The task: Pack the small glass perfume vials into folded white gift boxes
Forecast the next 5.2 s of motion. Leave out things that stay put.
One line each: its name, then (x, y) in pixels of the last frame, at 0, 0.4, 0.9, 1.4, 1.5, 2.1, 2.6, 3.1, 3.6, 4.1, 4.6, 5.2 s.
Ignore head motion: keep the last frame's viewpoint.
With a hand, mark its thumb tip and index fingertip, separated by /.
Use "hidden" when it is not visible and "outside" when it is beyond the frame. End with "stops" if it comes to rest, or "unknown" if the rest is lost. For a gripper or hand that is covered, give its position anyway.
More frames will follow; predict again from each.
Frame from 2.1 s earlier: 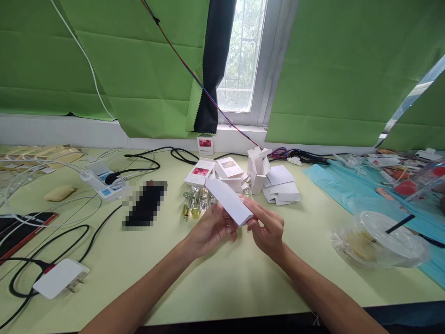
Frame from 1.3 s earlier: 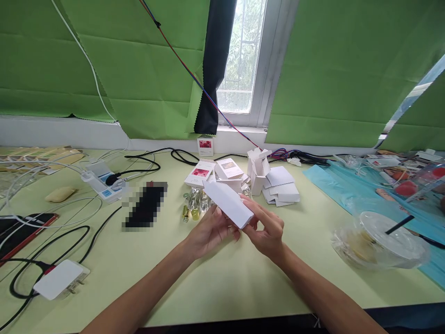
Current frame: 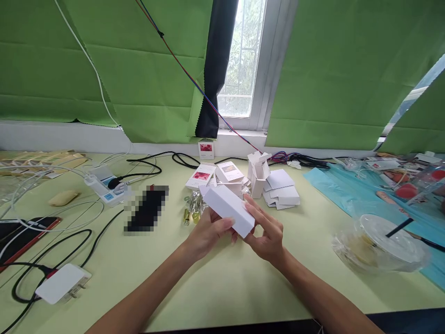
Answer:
white cardboard box liner: (228, 209) (222, 205) (211, 197) (241, 225) (243, 226) (248, 227) (249, 221) (256, 218) (255, 221) (255, 229) (243, 225) (244, 193)
open white gift box with printed text: hidden hidden (228, 199) (228, 199) (228, 199) (228, 199) (228, 199) (228, 199) (233, 210) (230, 216) (224, 221) (234, 234)
left hand: (236, 219)/(242, 215) (229, 215)/(230, 207) (225, 210)/(219, 204) (251, 244)/(242, 225) (251, 248)/(243, 226) (246, 254)/(246, 230) (254, 251)/(251, 220) (234, 211)/(231, 197) (232, 208)/(228, 203) (231, 210)/(228, 211) (231, 218)/(225, 224) (231, 212)/(228, 222)
right hand: (241, 229)/(246, 206) (267, 228)/(255, 202) (269, 215)/(257, 198) (267, 244)/(262, 205) (260, 252)/(259, 204) (239, 254)/(249, 204) (240, 239)/(250, 198) (253, 215)/(259, 191) (252, 219)/(258, 192) (261, 231)/(258, 196) (243, 219)/(235, 183) (249, 164)/(243, 162)

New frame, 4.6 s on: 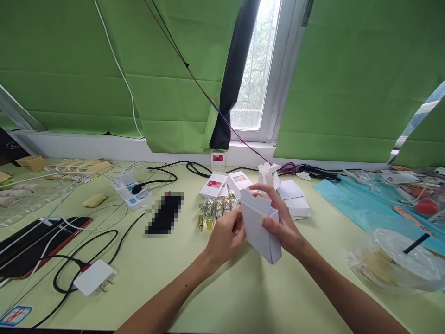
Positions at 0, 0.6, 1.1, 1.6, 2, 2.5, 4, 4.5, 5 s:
white cardboard box liner: (261, 227) (259, 200) (256, 195) (256, 195) (255, 196) (255, 197) (256, 200) stops
open white gift box with printed text: (242, 224) (252, 236) (256, 230) (262, 228) stops
left hand: (245, 224)/(240, 229) (245, 218)/(241, 227) (243, 215)/(240, 226) (252, 227)/(242, 224) (255, 228)/(242, 210) (257, 228)/(243, 202) stops
right hand: (262, 221)/(251, 190) (264, 173)/(257, 172) (254, 173)/(253, 170) (247, 174)/(248, 168) (245, 175)/(247, 167) (245, 180)/(246, 166) (251, 206)/(245, 168) (251, 207)/(245, 169) (250, 213)/(241, 174)

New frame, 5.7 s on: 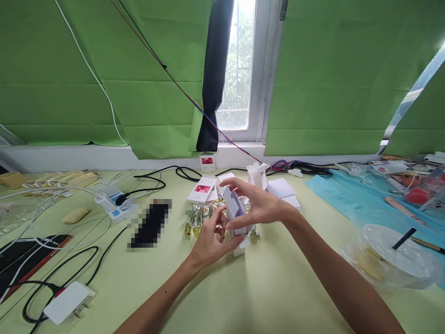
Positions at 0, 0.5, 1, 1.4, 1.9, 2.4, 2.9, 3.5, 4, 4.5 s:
left hand: (242, 235)/(232, 215) (243, 236)/(232, 215) (243, 235)/(233, 214) (243, 236)/(232, 222) (243, 236)/(232, 223) (242, 236)/(232, 221) (243, 241)/(229, 217) (242, 239)/(217, 206) (240, 238)/(227, 211) (227, 229)/(228, 219)
right hand: (229, 229)/(219, 189) (229, 230)/(221, 193) (230, 231)/(217, 193) (229, 235)/(213, 194) (229, 237)/(213, 196) (230, 241)/(213, 199) (231, 242)/(212, 204) (231, 243)/(208, 207) (231, 239)/(215, 201) (233, 240)/(215, 199)

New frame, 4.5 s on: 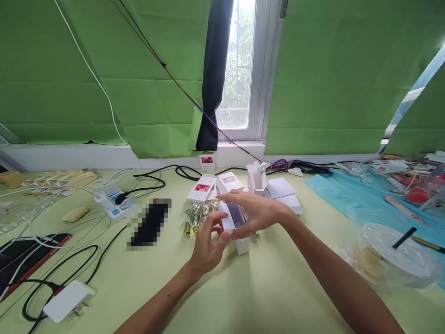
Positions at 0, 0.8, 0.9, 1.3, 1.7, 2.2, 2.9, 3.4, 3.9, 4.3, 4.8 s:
right hand: (232, 239)/(214, 198) (236, 242)/(213, 203) (236, 243)/(213, 203) (236, 245)/(214, 206) (245, 249)/(217, 204) (247, 250)/(218, 202) (248, 250)/(219, 205) (248, 251)/(220, 207) (248, 252)/(220, 210) stops

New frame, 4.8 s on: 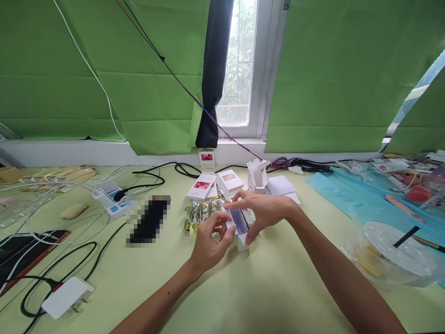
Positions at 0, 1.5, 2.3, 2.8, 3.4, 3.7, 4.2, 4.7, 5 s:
white cardboard box liner: (238, 222) (237, 220) (241, 224) (241, 224) (235, 227) (247, 219) (272, 205) (269, 210) (265, 206)
open white gift box with printed text: (241, 233) (240, 232) (242, 235) (242, 235) (239, 235) (250, 228) (275, 212) (273, 216) (268, 212)
left hand: (233, 226)/(230, 224) (233, 229)/(230, 212) (223, 218)/(227, 210) (223, 218)/(229, 212) (219, 218)/(225, 209) (215, 220)/(220, 210) (220, 221)/(227, 213) (222, 222)/(230, 215) (223, 222)/(232, 216)
right hand: (249, 252)/(221, 209) (243, 237)/(224, 197) (239, 214)/(232, 191) (239, 215)/(234, 190) (249, 214)/(236, 206) (264, 203)/(250, 194) (288, 189)/(274, 183) (281, 194)/(267, 189) (278, 192)/(263, 189)

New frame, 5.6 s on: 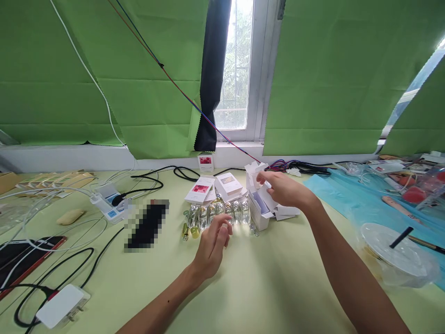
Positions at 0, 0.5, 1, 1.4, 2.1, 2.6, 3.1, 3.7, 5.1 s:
flat white gift box with red picture: (200, 189) (200, 189) (200, 189) (200, 189) (200, 189) (200, 189) (200, 189) (200, 189) (201, 178)
left hand: (223, 227)/(232, 223) (224, 227)/(233, 224) (225, 229)/(234, 225) (227, 231)/(236, 229) (236, 236)/(238, 240) (234, 234)/(235, 237) (233, 231)/(234, 235) (235, 234)/(236, 240) (206, 186)/(195, 178)
right hand: (273, 190)/(258, 185) (264, 191)/(256, 181) (261, 191)/(255, 179) (261, 190)/(255, 179) outside (184, 326)/(190, 325) (178, 315)/(192, 314) (181, 307)/(194, 310) (196, 266)/(187, 265)

